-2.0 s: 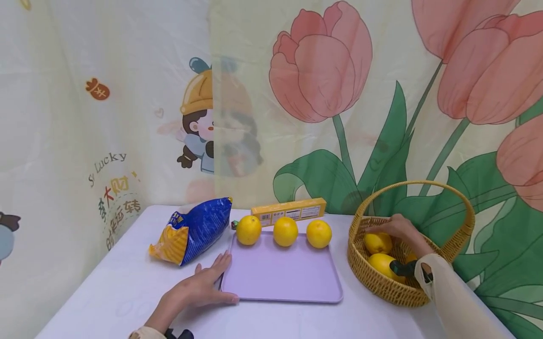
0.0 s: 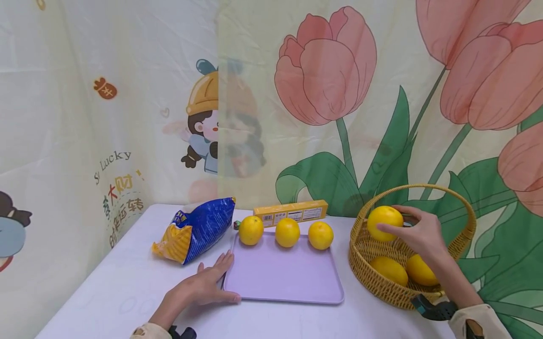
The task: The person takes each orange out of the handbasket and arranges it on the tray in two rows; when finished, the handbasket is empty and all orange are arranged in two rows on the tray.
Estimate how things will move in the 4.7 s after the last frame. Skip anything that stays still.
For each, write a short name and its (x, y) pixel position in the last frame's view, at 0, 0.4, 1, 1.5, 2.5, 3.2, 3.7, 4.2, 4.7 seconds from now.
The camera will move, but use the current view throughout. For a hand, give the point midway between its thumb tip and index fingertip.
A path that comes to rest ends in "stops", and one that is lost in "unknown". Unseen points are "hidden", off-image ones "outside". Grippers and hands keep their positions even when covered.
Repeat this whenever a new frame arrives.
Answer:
orange: (384, 223) (384, 224) (346, 232) (309, 240) (256, 256) (250, 265) stops
right hand: (387, 216) (386, 216) (345, 227) (306, 235) (253, 251) (245, 261) (244, 262) (243, 264) (245, 260)

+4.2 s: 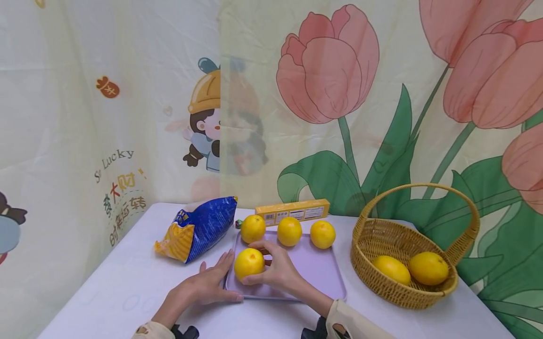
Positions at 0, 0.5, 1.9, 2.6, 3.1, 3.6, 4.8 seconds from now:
orange: (392, 271) (392, 271) (392, 271) (392, 271) (392, 271) (391, 270) (373, 245)
right hand: (245, 263) (247, 259) (375, 254) (368, 233) (374, 244) (376, 259) (371, 238)

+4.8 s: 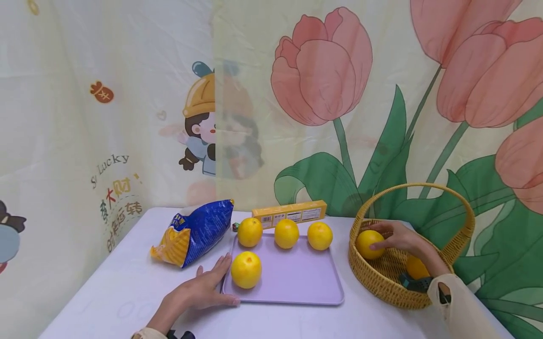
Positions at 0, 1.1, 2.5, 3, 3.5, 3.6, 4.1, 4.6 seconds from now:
orange: (370, 245) (376, 234) (310, 250) (292, 258) (287, 267) stops
right hand: (369, 238) (377, 226) (310, 239) (292, 251) (285, 260) stops

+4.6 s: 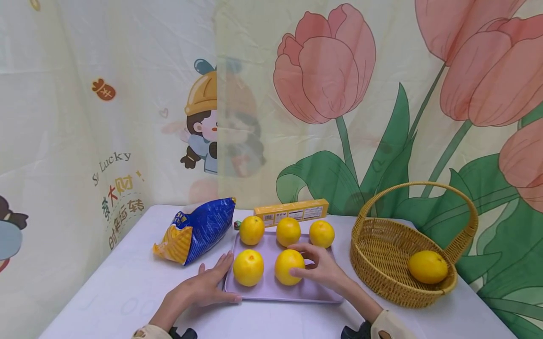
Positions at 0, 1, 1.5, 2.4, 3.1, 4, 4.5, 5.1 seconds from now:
orange: (428, 266) (428, 266) (428, 266) (428, 266) (371, 244) (373, 240) (375, 241) (378, 233)
right hand: (287, 260) (286, 262) (301, 256) unknown

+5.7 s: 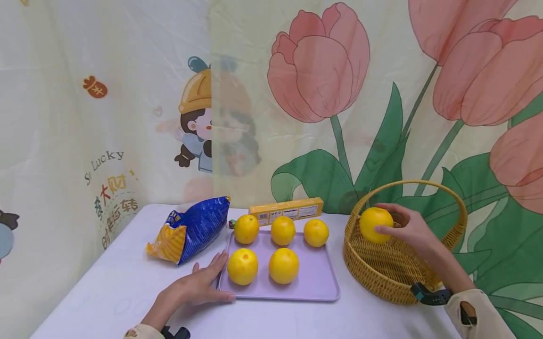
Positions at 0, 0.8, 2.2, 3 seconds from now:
orange: (376, 225) (350, 235) (321, 262) (320, 264)
right hand: (376, 216) (350, 229) (319, 258) (315, 262)

